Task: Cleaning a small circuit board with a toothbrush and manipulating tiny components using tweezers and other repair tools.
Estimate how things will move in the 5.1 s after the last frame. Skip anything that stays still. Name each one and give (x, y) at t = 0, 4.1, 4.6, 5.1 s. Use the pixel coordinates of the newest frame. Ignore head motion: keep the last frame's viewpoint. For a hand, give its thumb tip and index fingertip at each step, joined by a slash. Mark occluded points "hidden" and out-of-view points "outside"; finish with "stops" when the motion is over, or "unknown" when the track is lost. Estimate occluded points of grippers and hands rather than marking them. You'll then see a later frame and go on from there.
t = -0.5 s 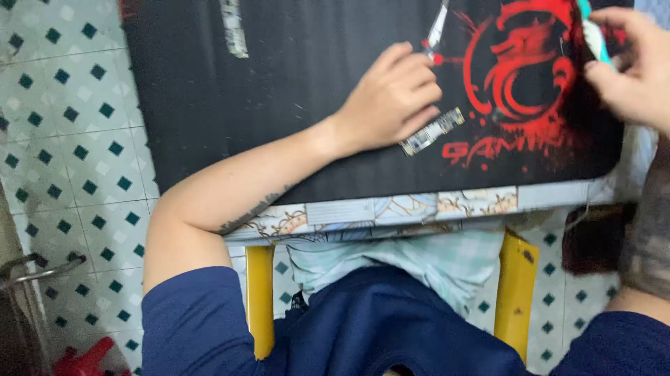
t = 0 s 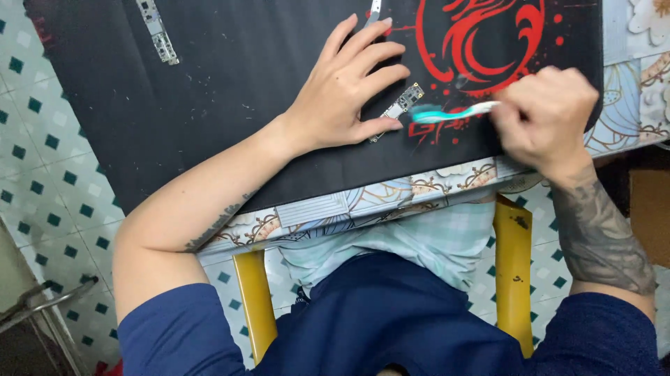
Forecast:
small L-shaped circuit board: (397, 109) (388, 135) stops
left hand: (407, 125)/(404, 74) (401, 105)/(390, 113) (402, 105)/(396, 111) (399, 113)/(394, 114)

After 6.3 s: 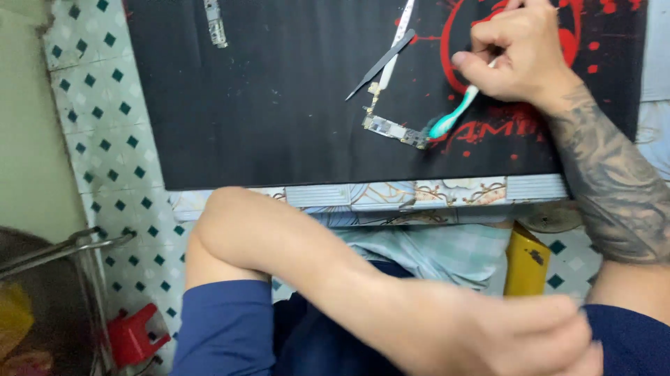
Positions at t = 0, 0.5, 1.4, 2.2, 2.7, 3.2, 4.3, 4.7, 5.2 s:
teal and white toothbrush: (471, 93) (459, 98) (473, 112) (444, 95) (452, 108) (446, 101) (449, 112) (465, 104) (450, 114)
small L-shaped circuit board: (394, 129) (412, 144) (406, 141) (412, 143) (398, 143) (407, 150) (400, 143) stops
dark grey tweezers: (383, 63) (383, 63) (383, 63) (394, 51) (401, 51) (402, 53) (404, 59) stops
left hand: (525, 362)/(590, 359) (411, 134)/(410, 124) (401, 125)/(401, 125) stops
right hand: (462, 62)/(496, 69) (467, 56)/(491, 70) (472, 65)/(502, 75) (467, 46)/(484, 72) (456, 61)/(483, 79) (460, 56)/(483, 76) (452, 66)/(480, 84) (471, 59)/(496, 75) (450, 68)/(479, 84)

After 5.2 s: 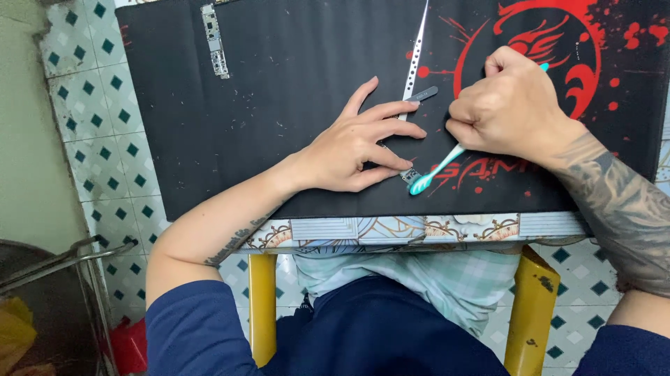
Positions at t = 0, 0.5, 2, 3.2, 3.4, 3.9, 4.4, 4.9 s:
teal and white toothbrush: (459, 150) (463, 142) (471, 150) (468, 145) (480, 147) (482, 142) (490, 142) (491, 146)
small L-shaped circuit board: (406, 174) (405, 174) (407, 176) (434, 184) (425, 178) stops
left hand: (403, 169)/(409, 171) (402, 169)/(408, 172) (403, 171)/(409, 172) (408, 175)/(418, 175) (409, 180)/(419, 177) (409, 192)/(405, 183) stops
right hand: (459, 104)/(489, 122) (476, 97)/(502, 118) (473, 102)/(501, 117) (476, 96)/(503, 118) (479, 103)/(513, 116) (482, 95)/(514, 111) (494, 97)/(523, 111) (486, 100)/(522, 114)

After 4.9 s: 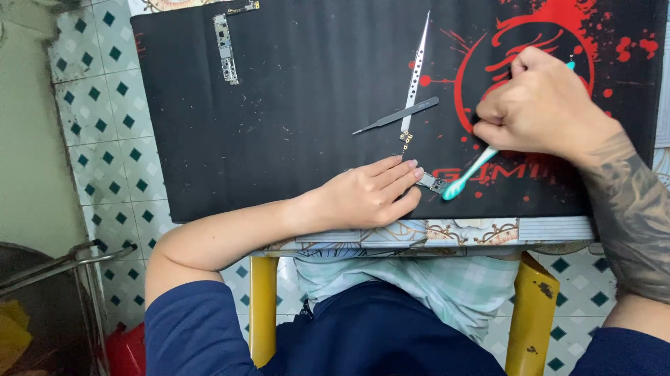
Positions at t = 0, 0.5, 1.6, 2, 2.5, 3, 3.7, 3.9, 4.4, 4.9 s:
teal and white toothbrush: (490, 153) (479, 155) (473, 169) (471, 174) (457, 179) (465, 162) (458, 156) (445, 187) (473, 133) (437, 183)
left hand: (412, 191)/(409, 192) (413, 192)/(407, 193) (414, 190)/(417, 187) (415, 191)/(432, 183) (415, 192)/(430, 184) (414, 191)/(432, 184) (403, 191)/(428, 185) (401, 192)/(428, 183) (406, 187)/(428, 182) (420, 190)/(419, 178)
right hand: (484, 109)/(519, 123) (470, 116)/(501, 125) unknown

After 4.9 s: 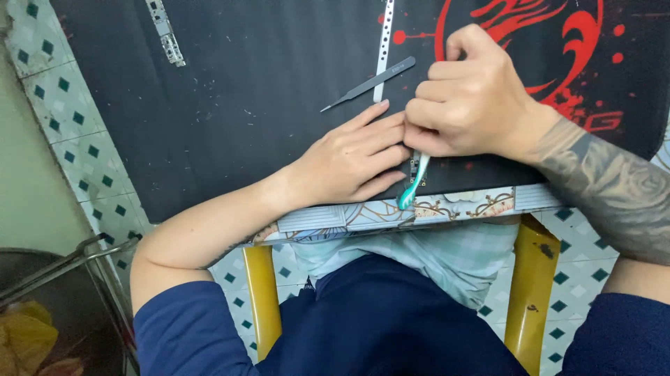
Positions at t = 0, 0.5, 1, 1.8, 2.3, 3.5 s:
teal and white toothbrush: (424, 159) (461, 98) (465, 96) (446, 122) (432, 144) (451, 110)
small L-shaped circuit board: (416, 159) (421, 145) (415, 140) (416, 144) (413, 148) (415, 142)
left hand: (404, 170)/(403, 155) (427, 179)/(427, 126) (406, 173)/(420, 118) (396, 154)/(421, 140) (391, 151)/(422, 137) (389, 150)/(421, 133)
right hand: (410, 94)/(446, 109) (451, 38)/(490, 61) (460, 54)/(487, 70) (445, 69)/(477, 84) (431, 77)/(464, 94) (450, 61)/(476, 82)

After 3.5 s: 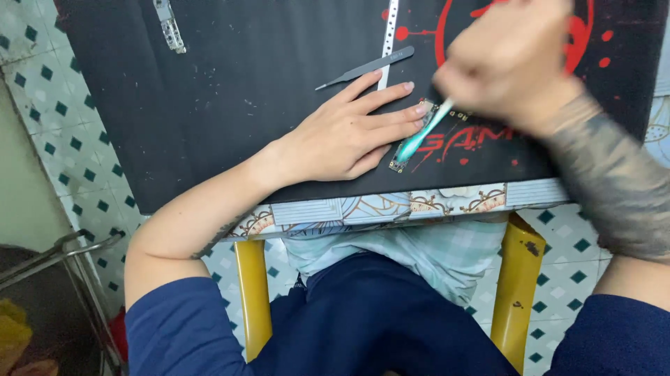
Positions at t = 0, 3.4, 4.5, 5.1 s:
teal and white toothbrush: (447, 106) (436, 124) hidden hidden
left hand: (387, 143)/(419, 127) (384, 132)/(424, 124) (408, 167)/(416, 143) (418, 200)/(408, 166)
right hand: (448, 58)/(472, 79) (429, 79)/(463, 90) unknown

